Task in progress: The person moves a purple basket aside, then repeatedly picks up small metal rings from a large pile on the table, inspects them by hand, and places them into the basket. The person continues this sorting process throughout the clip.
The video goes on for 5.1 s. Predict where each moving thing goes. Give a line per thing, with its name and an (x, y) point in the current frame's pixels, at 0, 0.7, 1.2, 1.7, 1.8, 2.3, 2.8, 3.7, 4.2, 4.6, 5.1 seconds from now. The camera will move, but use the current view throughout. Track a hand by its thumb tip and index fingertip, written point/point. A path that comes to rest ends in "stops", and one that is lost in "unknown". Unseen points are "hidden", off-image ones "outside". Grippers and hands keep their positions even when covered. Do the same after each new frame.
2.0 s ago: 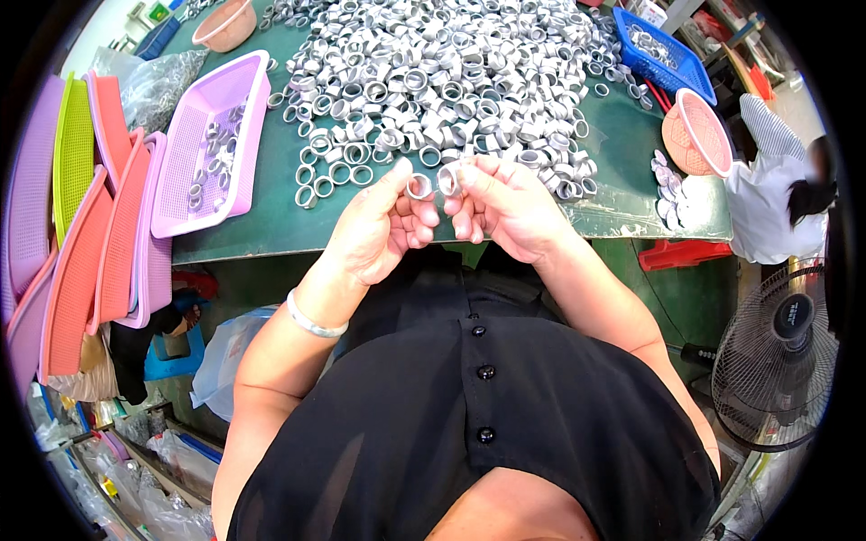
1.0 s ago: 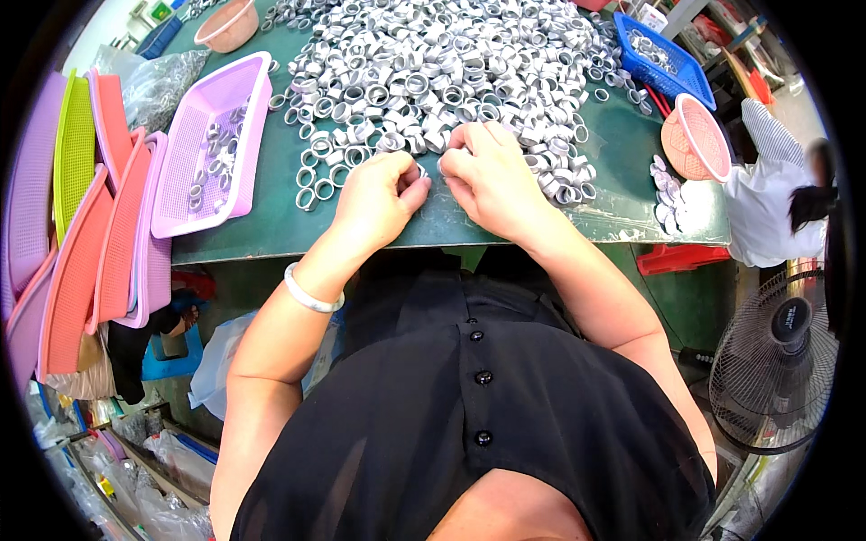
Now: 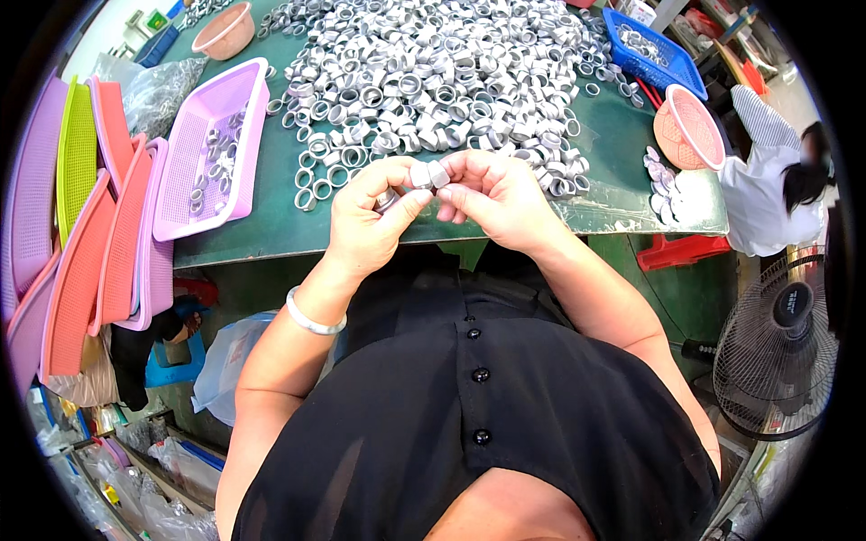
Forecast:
silver metal ring: (384, 202) (396, 213) (407, 229) hidden hidden hidden hidden hidden hidden hidden hidden
silver metal ring: (390, 196) (400, 204) (402, 218) hidden hidden hidden hidden hidden hidden hidden hidden
silver metal ring: (421, 176) (420, 175) (411, 210) hidden hidden hidden hidden hidden hidden hidden hidden
silver metal ring: (438, 173) (444, 169) (416, 199) hidden hidden hidden hidden hidden hidden hidden hidden
silver metal ring: (358, 177) (358, 177) (358, 177) (358, 177) (358, 177) (365, 173) (404, 178) (408, 180) (399, 205) (377, 194) (351, 183)
silver metal ring: hidden hidden hidden hidden hidden (415, 141) (423, 173) (435, 177) (421, 194) hidden hidden
left hand: (423, 197)/(420, 186) (395, 163)/(418, 184) (398, 175)/(419, 185) (232, 137)/(218, 122) (263, 143)/(253, 126) (376, 181)/(362, 185) (407, 196)/(397, 170) (392, 173)/(413, 185) (381, 185)/(414, 188) (387, 180)/(380, 170) (385, 174)/(382, 165)
right hand: (443, 193)/(433, 182) (462, 157)/(444, 171) (427, 212)/(414, 184) (405, 151)/(402, 146) (402, 148)/(399, 146) (417, 142)/(408, 128) (430, 189)/(415, 154) (452, 157)/(431, 189) (421, 190)/(422, 199) (404, 153)/(398, 145) (408, 141)/(410, 133)

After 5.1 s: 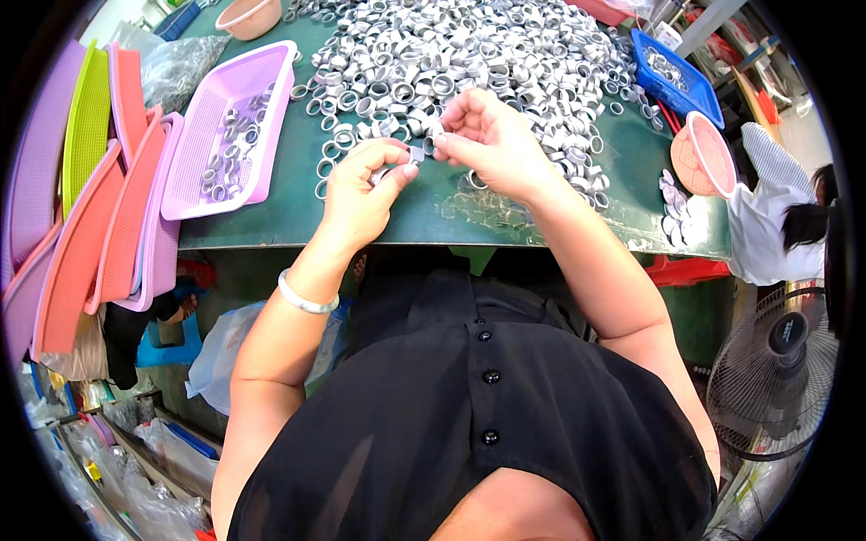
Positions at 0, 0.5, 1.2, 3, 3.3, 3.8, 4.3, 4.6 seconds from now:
silver metal ring: (379, 177) (401, 193) (425, 206) hidden hidden hidden hidden hidden
silver metal ring: (417, 154) (438, 166) (446, 179) hidden hidden hidden hidden hidden
silver metal ring: (437, 128) (460, 167) (481, 170) hidden hidden hidden hidden hidden
silver metal ring: hidden hidden hidden (387, 155) (397, 154) (432, 170) (422, 178) (401, 226)
silver metal ring: hidden hidden hidden (399, 140) (430, 150) (450, 168) (449, 172) (398, 210)
left hand: (412, 171)/(409, 162) (436, 184)/(424, 144) (427, 160)/(447, 181) (393, 174)/(380, 152) (403, 166)/(392, 143) (432, 189)/(431, 157) (398, 160)/(428, 186) (379, 187)/(410, 188)
right hand: (439, 141)/(441, 133) (462, 179)/(446, 159) (495, 155)/(472, 190) (401, 149)/(405, 127) (435, 169)/(430, 136) (451, 186)/(448, 156) (467, 157)/(451, 178) (414, 202)/(405, 187)

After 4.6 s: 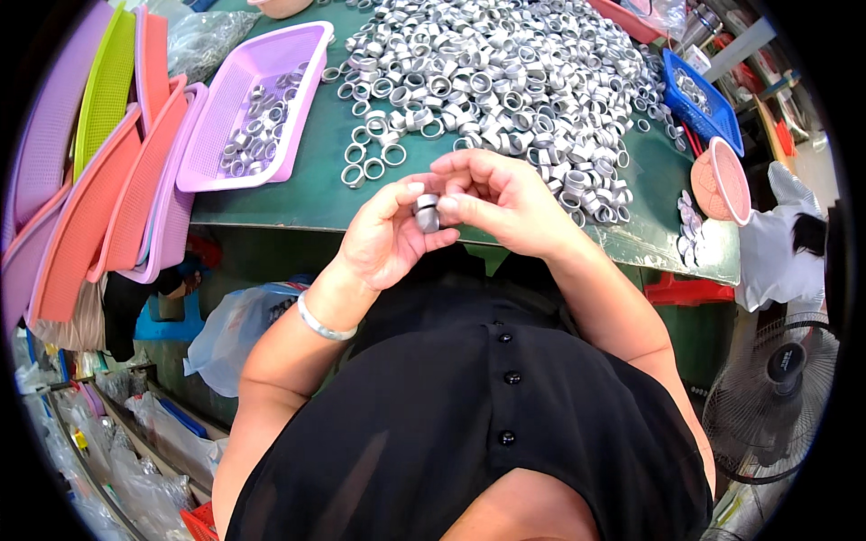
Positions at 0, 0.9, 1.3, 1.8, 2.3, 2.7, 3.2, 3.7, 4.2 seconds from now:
silver metal ring: (428, 219) (409, 205) (399, 198) (397, 197) (414, 213) (409, 219) hidden hidden hidden
silver metal ring: hidden (412, 158) (436, 172) (438, 173) (434, 176) (419, 192) hidden hidden hidden
silver metal ring: hidden (427, 152) (450, 172) (459, 174) (459, 171) (432, 182) hidden hidden hidden
silver metal ring: (352, 174) (352, 174) (352, 174) (352, 174) (352, 174) (352, 174) (352, 174) (352, 174) (389, 178)
silver metal ring: (355, 153) (355, 153) (355, 153) (355, 153) (355, 153) (355, 153) (353, 153) (378, 163) (408, 177)
left hand: (410, 177)/(440, 182) (405, 176)/(401, 167) (438, 195)/(437, 173) (434, 197)/(426, 182) (410, 155)/(442, 163) (403, 159)/(429, 175) (255, 110)/(243, 97) (351, 193)/(355, 166) (390, 196)/(390, 163)
right hand: (446, 196)/(436, 180) (437, 170)/(431, 158) (459, 195)/(450, 182) (466, 198)/(459, 184) (481, 157)/(456, 162) (442, 184)/(435, 176) (375, 160)/(365, 150) (385, 187)/(390, 176) (417, 195)/(408, 166)

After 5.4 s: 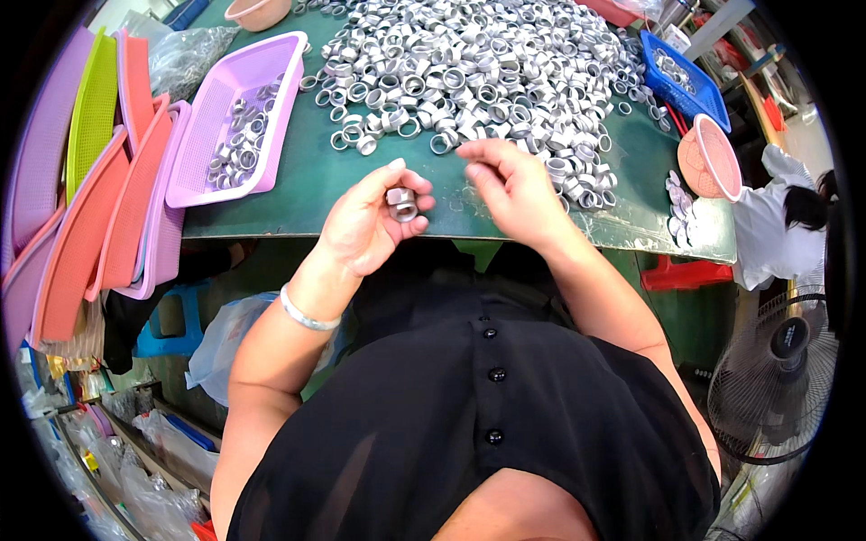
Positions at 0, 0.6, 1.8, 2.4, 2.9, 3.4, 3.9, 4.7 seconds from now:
silver metal ring: (403, 211) hidden (426, 210) hidden hidden hidden hidden hidden
silver metal ring: (399, 197) hidden (431, 199) hidden hidden hidden hidden hidden
silver metal ring: hidden (430, 148) (447, 172) (390, 186) hidden hidden hidden hidden
silver metal ring: hidden hidden (473, 171) (400, 155) hidden hidden hidden hidden
silver metal ring: hidden hidden hidden hidden hidden (407, 124) (442, 150) (407, 175)
left hand: (399, 161)/(415, 175) (442, 164)/(429, 146) (426, 143)/(448, 188) (396, 150)/(392, 153) (294, 113)/(288, 92) (406, 125)/(401, 116) (442, 171)/(430, 126) (409, 190)/(409, 155)
right hand: (469, 174)/(461, 157) (486, 183)/(487, 173) (491, 158)/(468, 150) (465, 151)/(468, 132) (453, 140)/(457, 134) (462, 160)/(459, 142) (470, 177)/(481, 117) (607, 58)/(609, 43)

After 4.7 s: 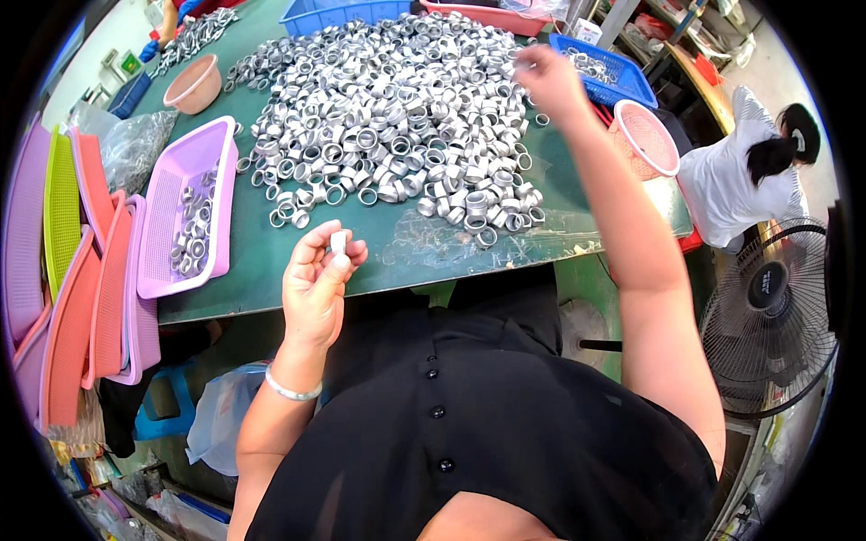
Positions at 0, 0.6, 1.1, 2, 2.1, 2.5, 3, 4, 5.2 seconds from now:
silver metal ring: (338, 242) (340, 243) (343, 239) (356, 235) (361, 234) (361, 253) hidden hidden hidden
silver metal ring: hidden (391, 190) (377, 219) (384, 226) (387, 229) (380, 240) hidden hidden (371, 256)
silver metal ring: hidden hidden hidden hidden hidden hidden (341, 191) (354, 205) (365, 214)
left hand: (343, 256)/(337, 223) (346, 257)/(337, 230) (349, 255)/(341, 225) (351, 238)/(358, 218) (339, 228)/(364, 227) (333, 229)/(362, 234) (348, 206)/(340, 197) (358, 216)/(358, 215) (365, 226)/(365, 204)
right hand: (516, 75)/(517, 59) (401, 197)/(402, 182) (378, 241)/(373, 225) (395, 228)/(385, 219) (400, 216)/(385, 224) (385, 235)/(375, 232) (375, 212)/(381, 206) (387, 219)/(386, 196) (392, 228)/(380, 199)

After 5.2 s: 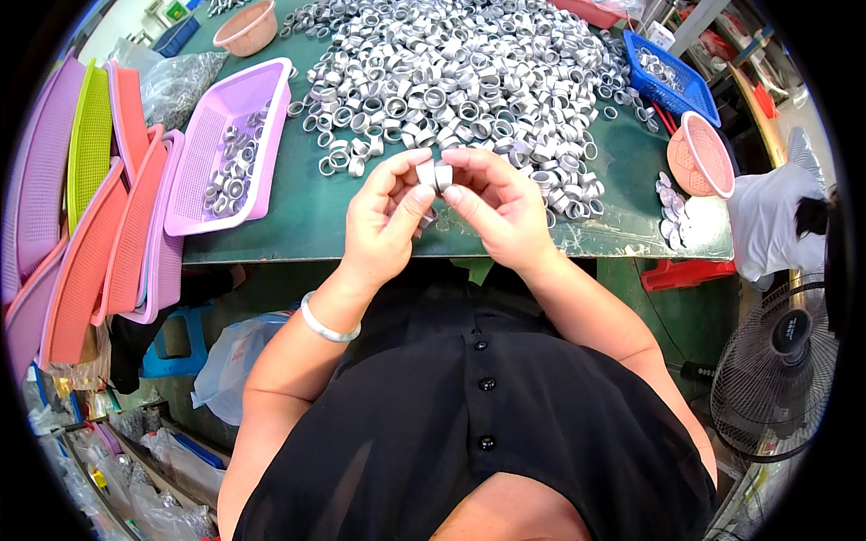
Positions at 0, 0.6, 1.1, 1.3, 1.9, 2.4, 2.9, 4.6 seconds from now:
silver metal ring: hidden (398, 236) (403, 244) (376, 247) hidden hidden hidden hidden
silver metal ring: (426, 218) (424, 241) (430, 249) (398, 249) hidden hidden hidden hidden
silver metal ring: (426, 173) (424, 186) (422, 203) hidden hidden hidden hidden hidden
silver metal ring: (444, 176) (443, 180) (431, 195) (393, 213) hidden hidden hidden hidden
silver metal ring: hidden hidden hidden hidden hidden (385, 149) (397, 166) hidden
left hand: (425, 186)/(427, 163) (401, 169)/(431, 195) (408, 179)/(433, 198) (383, 188)/(396, 190) (257, 144)/(249, 126) (368, 174)/(356, 172) (380, 192)/(373, 180) (351, 177)/(342, 161)
right hand: (453, 191)/(444, 160) (463, 167)/(446, 179) (439, 200)/(431, 184) (429, 212)/(416, 186) (386, 149)/(378, 135) (395, 160)/(396, 154) (407, 184)/(403, 178) (363, 157)/(370, 153)

